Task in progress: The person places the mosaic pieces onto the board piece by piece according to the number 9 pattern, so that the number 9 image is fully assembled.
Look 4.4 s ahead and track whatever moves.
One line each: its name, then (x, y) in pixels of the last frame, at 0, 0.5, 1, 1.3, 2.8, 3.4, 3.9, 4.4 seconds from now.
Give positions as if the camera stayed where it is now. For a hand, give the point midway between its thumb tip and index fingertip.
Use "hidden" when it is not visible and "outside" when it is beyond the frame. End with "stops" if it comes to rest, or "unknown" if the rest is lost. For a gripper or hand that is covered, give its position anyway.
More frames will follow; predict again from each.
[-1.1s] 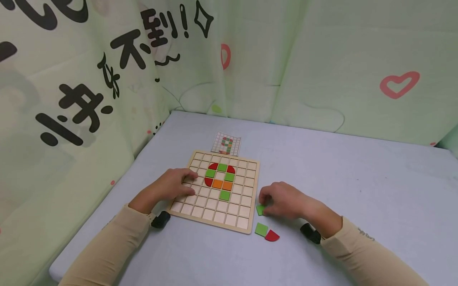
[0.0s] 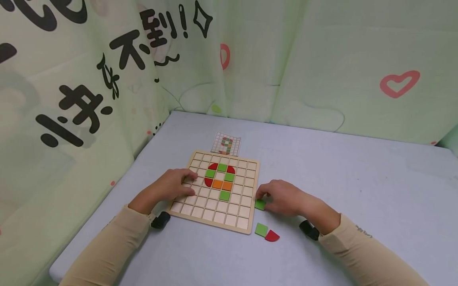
green square tile: (260, 205) (260, 207) (260, 205) (261, 205) (261, 198) (254, 198) (240, 201) (231, 203)
right hand: (266, 203) (266, 204) (267, 204) (268, 202) (267, 196) (261, 196) (247, 198) (237, 201)

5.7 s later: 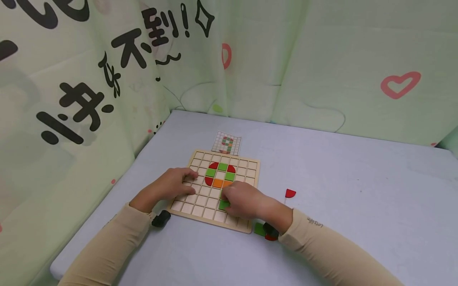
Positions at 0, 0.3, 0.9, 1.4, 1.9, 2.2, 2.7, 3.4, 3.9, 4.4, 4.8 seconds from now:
red quarter-circle tile: (270, 238) (270, 238) (270, 238) (270, 238) (270, 238) (270, 238) (270, 238) (270, 238) (272, 236) (268, 229) (267, 224)
right hand: (234, 205) (233, 204) (229, 205) (229, 206) (231, 206) (234, 205) (246, 204) (263, 214) (267, 221) (267, 214) (269, 211)

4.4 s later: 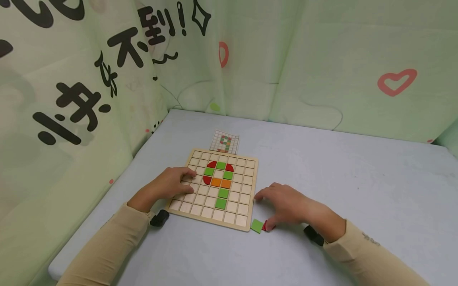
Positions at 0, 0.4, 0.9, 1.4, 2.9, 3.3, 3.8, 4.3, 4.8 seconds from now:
red quarter-circle tile: (266, 227) (265, 222) (264, 213) (261, 208) (258, 198) (256, 197) (247, 200) (234, 205) (225, 207)
right hand: (265, 212) (267, 209) (269, 206) (266, 203) (262, 196) (260, 195) (252, 200) (238, 204) (230, 207)

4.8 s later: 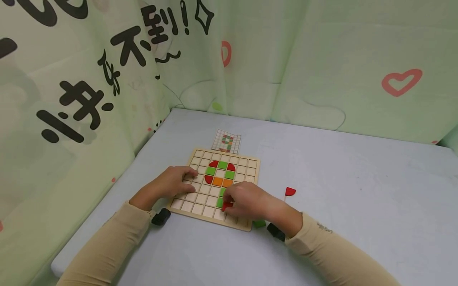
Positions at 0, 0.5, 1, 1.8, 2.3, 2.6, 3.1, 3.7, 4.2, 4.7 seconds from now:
red quarter-circle tile: (227, 207) (223, 211) (222, 214) stops
right hand: (232, 206) (227, 210) (228, 212) (227, 212) (226, 211) (225, 210) (225, 209) (243, 193) (260, 196) (268, 210)

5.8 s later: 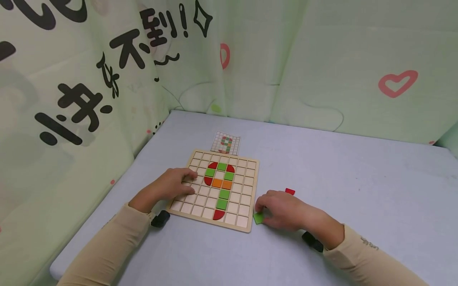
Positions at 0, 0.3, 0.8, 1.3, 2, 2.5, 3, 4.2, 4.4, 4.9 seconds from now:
green square tile: (258, 218) (259, 216) (258, 214) (251, 206) (230, 202) (221, 202) (214, 205) (208, 212) stops
right hand: (266, 216) (266, 214) (266, 212) (260, 204) (240, 202) (228, 201) (221, 203) (217, 209) stops

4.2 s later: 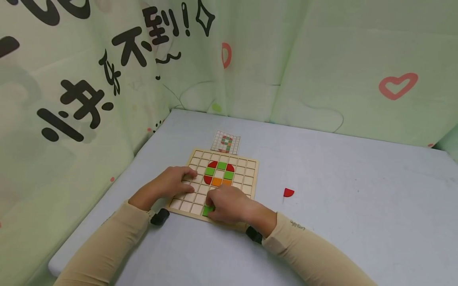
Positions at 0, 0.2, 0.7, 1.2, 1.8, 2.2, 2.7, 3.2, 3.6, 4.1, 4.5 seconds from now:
right hand: (217, 208) (216, 207) (216, 208) (215, 209) (218, 208) (233, 198) (259, 185) (282, 183) (289, 188) stops

